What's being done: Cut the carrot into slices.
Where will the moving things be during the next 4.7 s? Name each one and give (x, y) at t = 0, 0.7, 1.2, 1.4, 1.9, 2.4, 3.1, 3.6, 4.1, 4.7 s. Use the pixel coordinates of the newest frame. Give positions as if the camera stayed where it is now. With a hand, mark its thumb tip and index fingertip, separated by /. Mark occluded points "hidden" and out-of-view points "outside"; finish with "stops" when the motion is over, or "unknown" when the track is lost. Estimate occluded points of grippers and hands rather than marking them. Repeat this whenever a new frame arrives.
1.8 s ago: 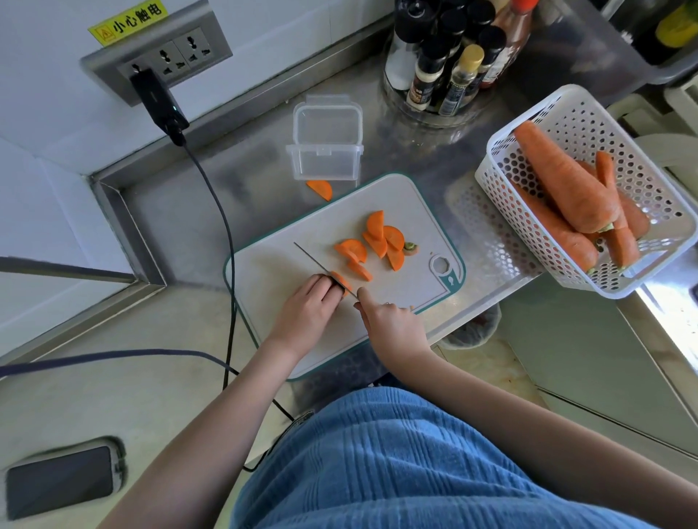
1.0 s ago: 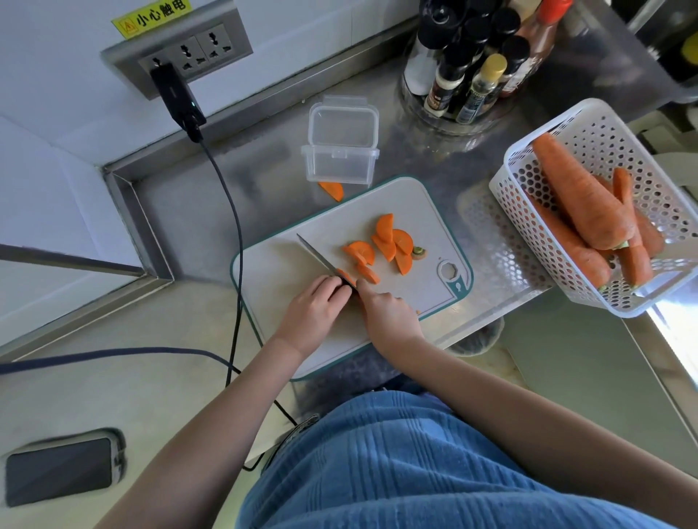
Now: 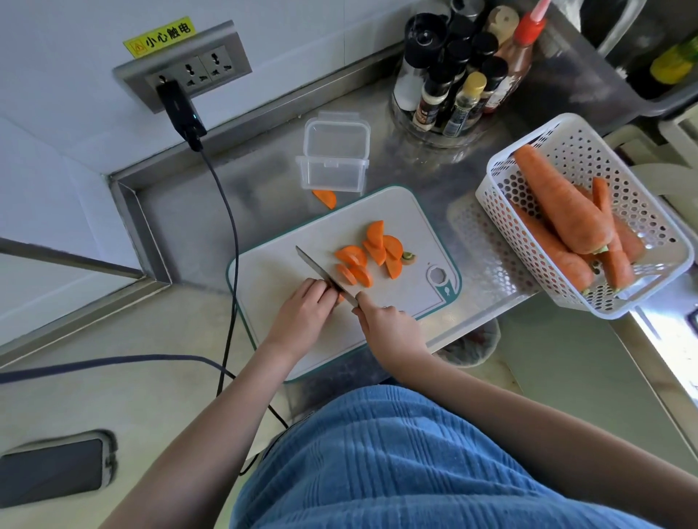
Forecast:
kitchen cleaver with black handle: (329, 279) (334, 271) (327, 280) (320, 273) (346, 272) (325, 276) (320, 282) (316, 277) (343, 266) (323, 288)
left hand: (331, 299)/(329, 299) (328, 299)/(328, 297) (328, 297)/(328, 298) (320, 298)/(326, 295) (331, 297)/(327, 299) (329, 299)/(323, 298) (325, 299)/(322, 299) (316, 302)/(320, 301) (324, 307)/(324, 306) (324, 310)/(322, 305)
right hand: (355, 308)/(364, 303) (356, 303)/(364, 297) (354, 312)/(356, 306) (364, 314)/(350, 298) (367, 300)/(366, 278) (349, 309)/(358, 308) (354, 316)/(352, 308) (356, 310)/(348, 301) (359, 292)/(361, 274) (361, 306)/(356, 292)

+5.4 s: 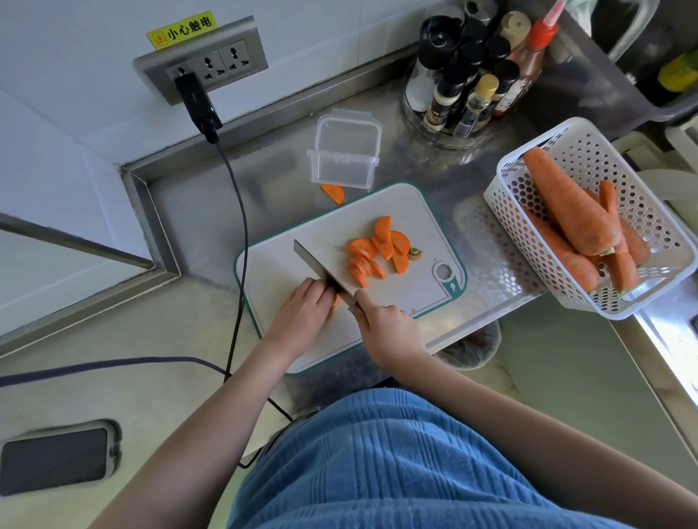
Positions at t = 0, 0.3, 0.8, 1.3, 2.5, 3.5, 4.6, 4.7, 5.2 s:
kitchen cleaver with black handle: (326, 275) (325, 280) (314, 274) (349, 265) (323, 289) (337, 273) (309, 284) (307, 282) (341, 269)
left hand: (329, 300)/(327, 297) (330, 300)/(325, 298) (315, 307)/(326, 299) (328, 301)/(324, 305) (322, 306)/(320, 302) (323, 311)/(318, 315) (311, 329)/(317, 310) (312, 326)/(316, 309) (319, 310)/(313, 316)
right hand: (353, 305)/(362, 307) (352, 308)/(361, 307) (361, 311)/(346, 296) (373, 293)/(369, 274) (348, 315)/(354, 308) (362, 296)/(366, 288) (357, 322)/(338, 299) (350, 316)/(334, 296) (373, 301)/(361, 261)

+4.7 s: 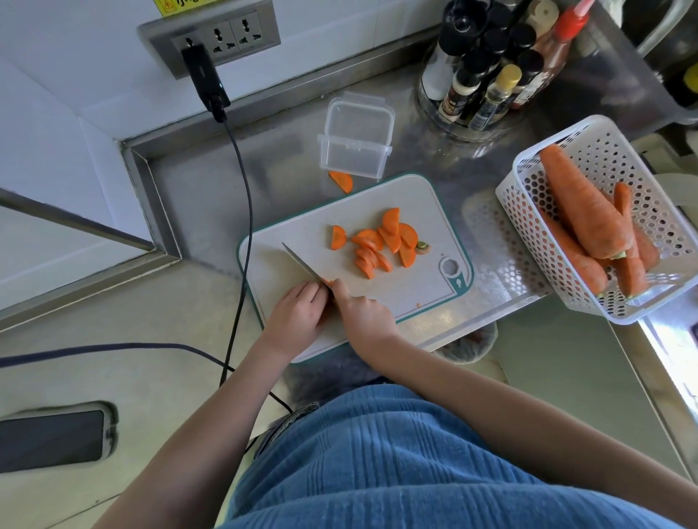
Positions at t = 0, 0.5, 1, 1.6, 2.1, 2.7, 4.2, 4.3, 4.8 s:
kitchen cleaver with black handle: (312, 272) (347, 260) (330, 272) (315, 285) (319, 274) (304, 288) (303, 277) (320, 272) (336, 271)
left hand: (315, 317)/(319, 300) (324, 301)/(317, 307) (313, 320)/(317, 300) (312, 317)/(317, 299) (313, 322)/(312, 308) (315, 308)/(314, 299) (309, 321)/(310, 309) stops
right hand: (354, 309)/(339, 287) (379, 295)/(369, 253) (354, 300)/(361, 298) (360, 320)/(349, 303) (369, 307)/(351, 283) (359, 318)/(340, 298) (345, 306)/(337, 287) (355, 303)/(350, 287) (361, 299)/(359, 282)

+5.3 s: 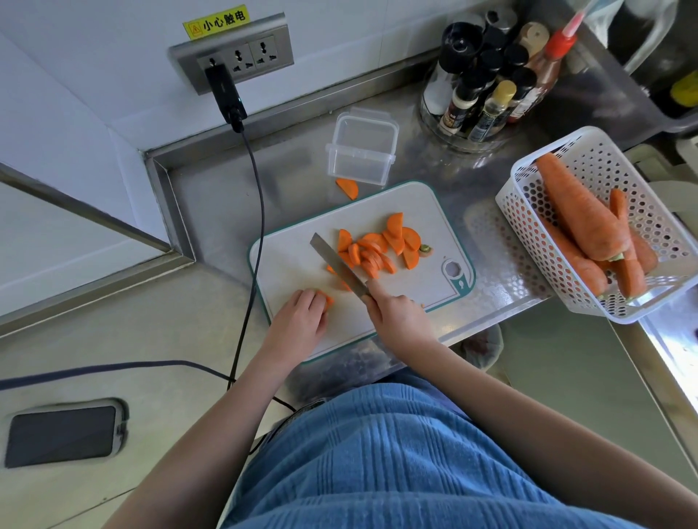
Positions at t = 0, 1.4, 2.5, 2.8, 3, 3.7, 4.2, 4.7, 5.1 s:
kitchen cleaver with black handle: (341, 268) (319, 280) (324, 290) (325, 287) (355, 277) (331, 295) (325, 301) (319, 289) (352, 282)
left hand: (317, 322)/(318, 311) (319, 319)/(314, 317) (321, 322)/(319, 312) (321, 327)/(320, 313) (325, 309)/(322, 313) (326, 318)/(320, 314) (326, 321)/(320, 315) (330, 321)/(321, 314) (319, 315)/(309, 318)
right hand: (365, 295)/(369, 291) (357, 307)/(349, 286) (367, 320)/(358, 306) (362, 315)/(356, 301) (384, 306)/(383, 296) (357, 317)/(364, 313) (376, 328)/(360, 310) (359, 312)/(353, 300) (379, 304)/(388, 301)

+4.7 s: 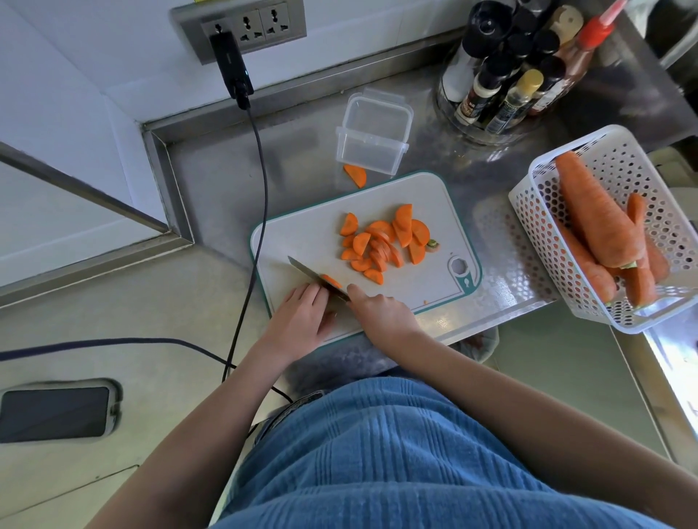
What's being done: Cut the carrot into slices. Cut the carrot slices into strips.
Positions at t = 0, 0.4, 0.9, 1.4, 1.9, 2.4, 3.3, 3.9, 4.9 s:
kitchen cleaver with black handle: (321, 280) (355, 275) (332, 291) (328, 290) (338, 284) (362, 266) (424, 252) (470, 240) (478, 240)
halved carrot piece: (324, 293) (322, 293) (323, 294) (324, 296) (326, 287) (346, 274) hidden hidden hidden
pile of carrot slices: (383, 241) (383, 241) (383, 241) (383, 241) (383, 241) (385, 240) (372, 251) (390, 237) (371, 242)
left hand: (331, 313)/(321, 305) (320, 306)/(309, 309) (317, 317)/(310, 310) (321, 315)/(312, 307) (323, 305)/(311, 306) (349, 282)/(339, 269) (344, 262)/(341, 246) (408, 265)/(393, 201) (418, 280)/(419, 226)
right hand: (360, 306)/(355, 293) (382, 299)/(391, 296) (359, 313)/(368, 308) (372, 320)/(362, 302) (363, 305)/(373, 301) (388, 297)/(396, 305) (435, 267)/(432, 280) (474, 263)/(470, 278) (484, 266)/(482, 282)

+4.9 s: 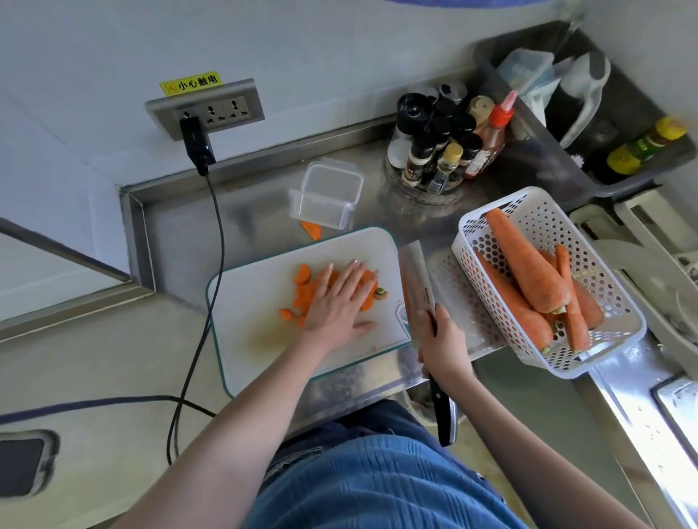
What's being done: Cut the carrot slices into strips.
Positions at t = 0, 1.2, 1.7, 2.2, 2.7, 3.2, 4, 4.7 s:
kitchen cleaver with black handle: (417, 287) (391, 278) (362, 293) (371, 287) (367, 288) (377, 295) (396, 298) (406, 301)
pile of carrot slices: (325, 290) (276, 292) (272, 291) (268, 289) (255, 297) (250, 300) (262, 299) (262, 299)
half-moon carrot slice: hidden (290, 272) (290, 272) (293, 268) (300, 278) (301, 272) (361, 287) (339, 295)
half-moon carrot slice: hidden (300, 303) (301, 306) (301, 306) (301, 306) (301, 306) (345, 314) (345, 313)
left hand: (368, 326)/(368, 275) (290, 318)/(277, 286) (271, 314)/(241, 280) (296, 273)/(286, 245) (308, 289)/(304, 261) (300, 279)/(293, 276) (349, 323)/(347, 293) (341, 297)/(339, 289)
right hand: (422, 311)/(423, 328) (408, 296)/(411, 309) (378, 314)/(380, 324) (383, 311)/(383, 322) (381, 312)/(381, 322) (390, 320)/(392, 334) (403, 319)/(403, 331) (415, 322)/(416, 338)

